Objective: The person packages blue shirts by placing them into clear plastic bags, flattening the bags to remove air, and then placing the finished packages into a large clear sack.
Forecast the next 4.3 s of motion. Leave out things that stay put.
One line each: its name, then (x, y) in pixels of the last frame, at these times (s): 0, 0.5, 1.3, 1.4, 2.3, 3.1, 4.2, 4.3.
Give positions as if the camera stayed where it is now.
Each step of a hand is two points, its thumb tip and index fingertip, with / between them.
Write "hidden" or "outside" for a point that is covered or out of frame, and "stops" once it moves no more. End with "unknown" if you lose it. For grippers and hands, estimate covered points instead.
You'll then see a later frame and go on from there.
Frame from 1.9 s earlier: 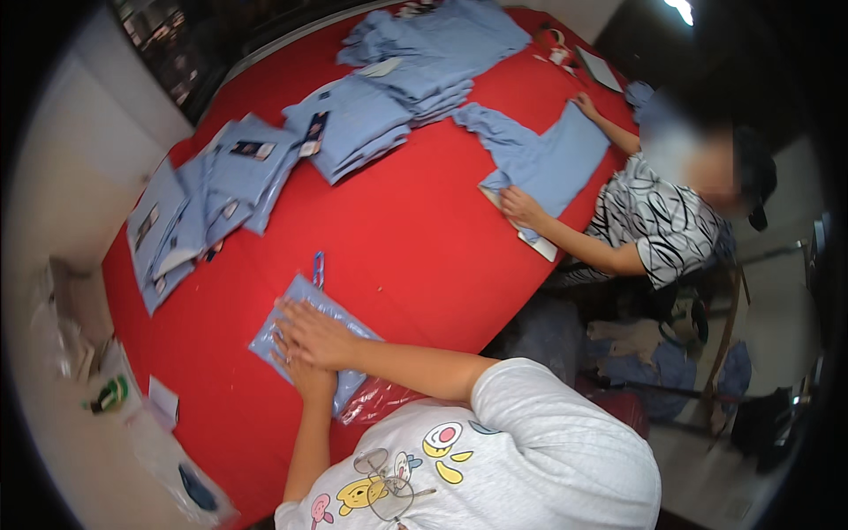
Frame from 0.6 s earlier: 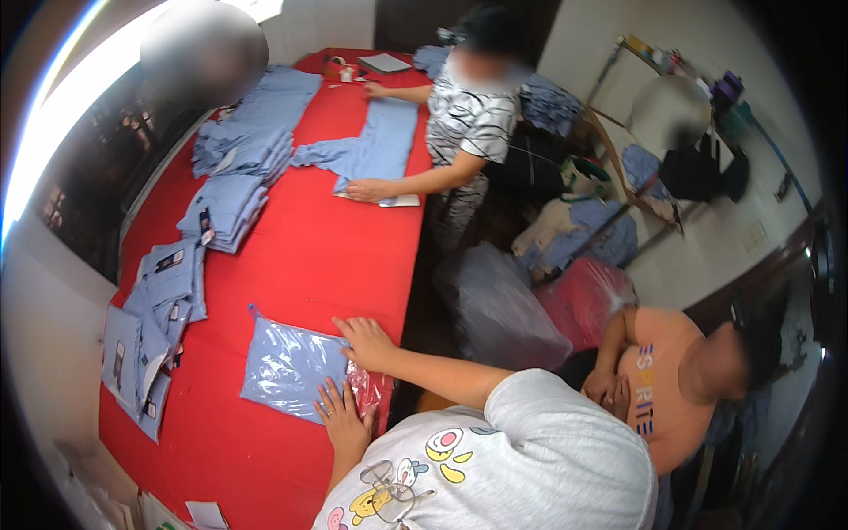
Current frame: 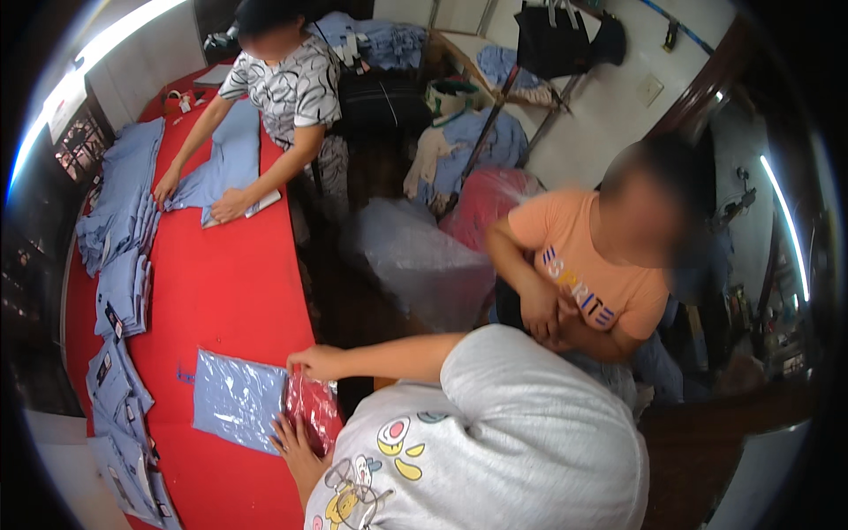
left hand: (333, 445)/(295, 418) (325, 432)/(307, 415) (254, 433)/(262, 431) (249, 430)/(258, 428) (266, 418)/(252, 415) (240, 424)/(222, 416) (248, 390)/(224, 383) (248, 392)/(226, 384)
right hand: (309, 371)/(294, 372) (311, 386)/(306, 387) (268, 357)/(270, 358) (265, 358)/(267, 358) (274, 365)/(273, 359) (255, 363)/(253, 349) (239, 397)/(215, 379) (239, 396)/(215, 380)

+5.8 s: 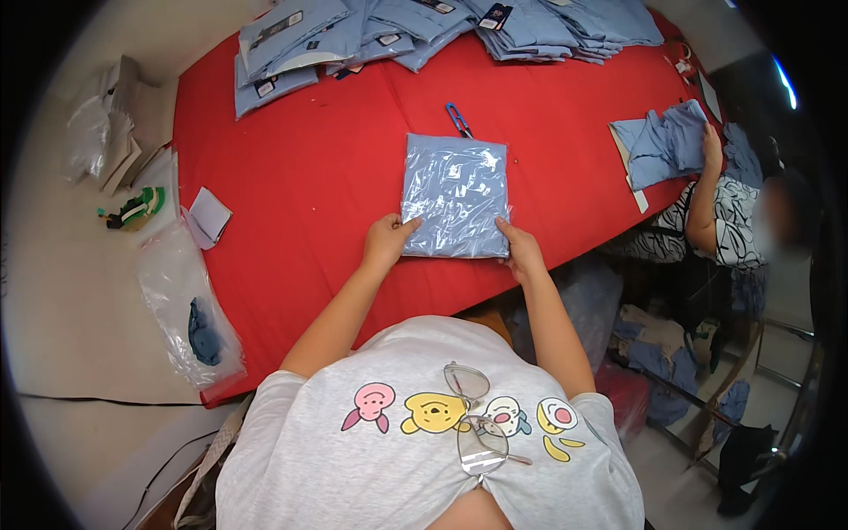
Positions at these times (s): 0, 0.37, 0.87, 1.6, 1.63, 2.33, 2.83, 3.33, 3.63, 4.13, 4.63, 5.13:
blue shirt packed in clear plastic bag: (454, 196) (459, 248) (432, 245) (433, 246) (433, 246) (433, 246) (373, 87) (389, 8) stops
clear plastic bag: hidden hidden hidden hidden hidden hidden hidden hidden hidden (181, 303) (192, 289) (161, 299)
left hand: (415, 223)/(408, 222) (401, 250)/(389, 250) (386, 228)/(372, 217) (440, 245)/(430, 207) (440, 246)/(431, 207) (393, 268)/(392, 255) (351, 260)/(358, 253) (363, 368)/(364, 363) (311, 350)/(311, 347) (200, 268)/(193, 272) (196, 261)/(197, 266) (105, 302)/(100, 301)
right hand: (502, 221)/(497, 233) (536, 244)/(521, 255) (524, 237)/(507, 240) (446, 231)/(464, 197) (446, 231)/(464, 197) (470, 245)/(469, 240) (412, 64)/(407, 62) (409, 23)/(424, 2) (280, 98)/(224, 123) unknown

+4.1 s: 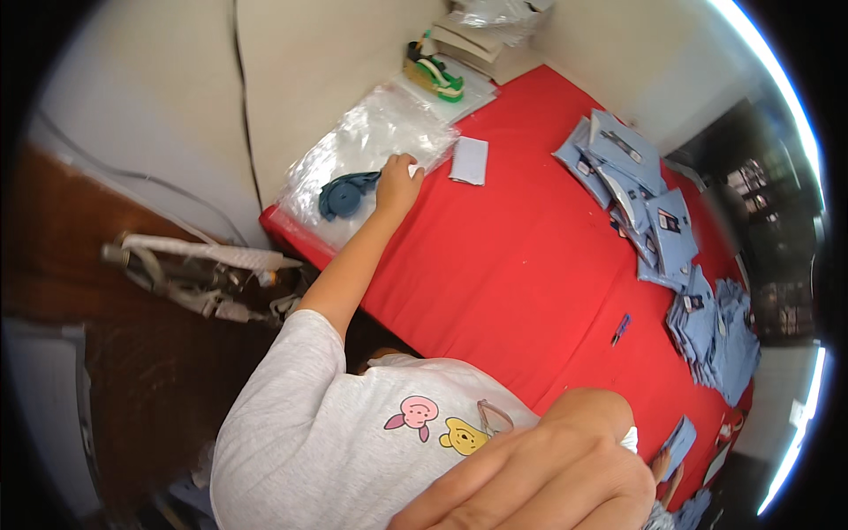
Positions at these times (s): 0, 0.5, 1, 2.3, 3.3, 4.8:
folded blue shirt with tags: (697, 311) (697, 311) (697, 311) (699, 308) (568, 398) (569, 395)
clear plastic bag: (371, 159) (372, 160) (391, 144) (594, 438) (589, 502) (642, 460)
left hand: (418, 170)/(408, 163) (402, 155)/(395, 156) (367, 73)/(364, 66) (682, 306)/(675, 299) (523, 388)/(513, 374) (642, 428)/(637, 424)
right hand: outside (597, 497)/(628, 466) (467, 365)/(466, 350) (582, 468)/(580, 466) (605, 507)/(606, 500) (653, 486)/(650, 485)

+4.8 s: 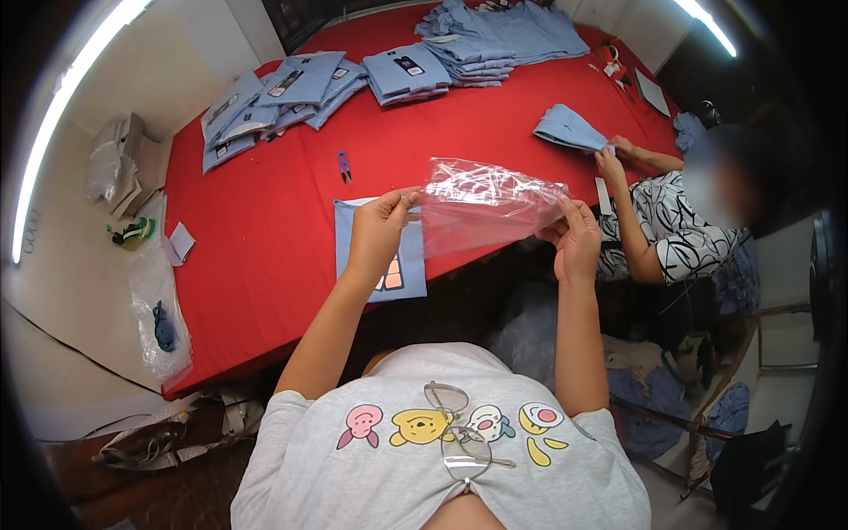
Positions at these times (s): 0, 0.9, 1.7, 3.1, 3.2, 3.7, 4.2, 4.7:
clear plastic bag: (490, 205) (480, 267) (424, 324) (411, 321) (413, 323) (429, 335) (434, 310) (459, 286)
left hand: (416, 195)/(419, 198) (478, 279)/(483, 255) (373, 280)/(416, 272) (396, 275)/(417, 261) (398, 275)/(421, 256) (427, 262)/(438, 262) (382, 232)/(385, 236) (407, 304)/(422, 274)
right hand: (565, 200)/(560, 204) (442, 344)/(445, 330) (426, 289)/(410, 275) (428, 273)/(415, 269) (429, 276)/(415, 270) (447, 287)/(433, 280) (472, 302)/(464, 302) (511, 300)/(499, 297)

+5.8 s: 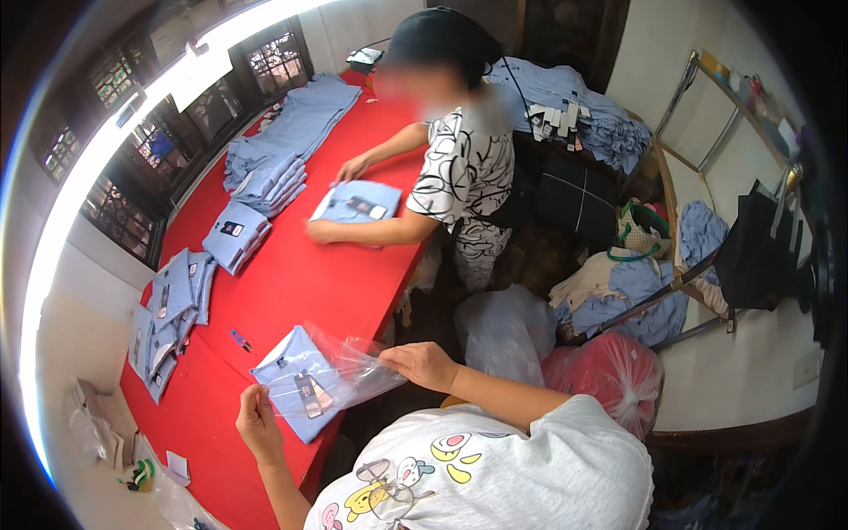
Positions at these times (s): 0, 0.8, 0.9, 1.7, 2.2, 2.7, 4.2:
clear plastic bag: (338, 371) (372, 432) (374, 431) (371, 433) (380, 412) (365, 408) (352, 419)
left hand: (260, 393)/(261, 392) (372, 443)/(362, 438) (369, 454)/(363, 452) (329, 438)/(317, 438) (374, 430)/(371, 428) (349, 425)/(350, 423) (303, 419)/(300, 423)
right hand: (390, 369)/(384, 358) (376, 415)/(374, 412) (365, 423)/(367, 418) (379, 399)/(372, 401) (374, 386)/(371, 388) (353, 360)/(349, 360) (346, 363)/(345, 360)

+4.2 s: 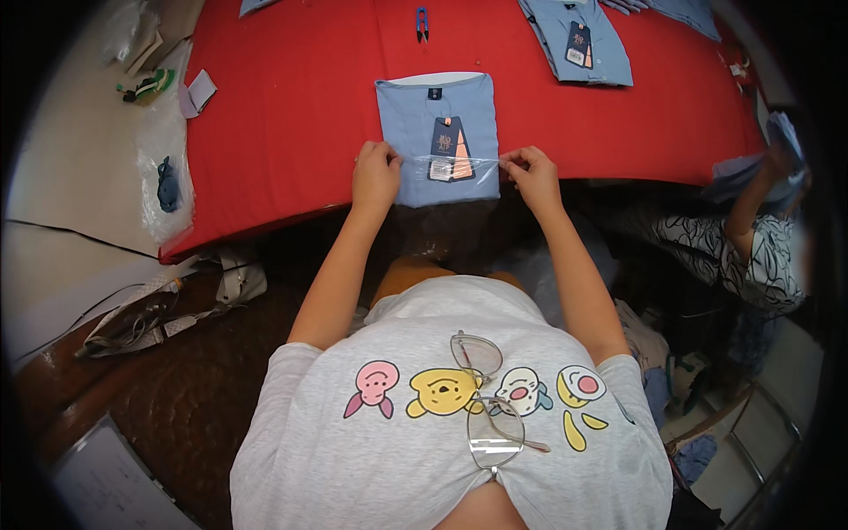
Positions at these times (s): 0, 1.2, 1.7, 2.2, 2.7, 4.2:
folded blue shirt with tags: (440, 140) (439, 137) (434, 134) (424, 70) (437, 110) (445, 89)
clear plastic bag: (445, 212) (444, 196) (431, 157) (425, 93) (434, 86) (440, 111)
left hand: (398, 159)/(390, 158) (388, 132)/(386, 126) (384, 74)/(377, 73) (395, 79)/(388, 64) (386, 163)/(404, 141) (433, 161)/(434, 145)
right hand: (505, 166)/(506, 161) (497, 123)/(491, 118) (491, 80)/(498, 72) (474, 82)/(475, 64) (516, 176)/(521, 169) (440, 215)/(435, 222)

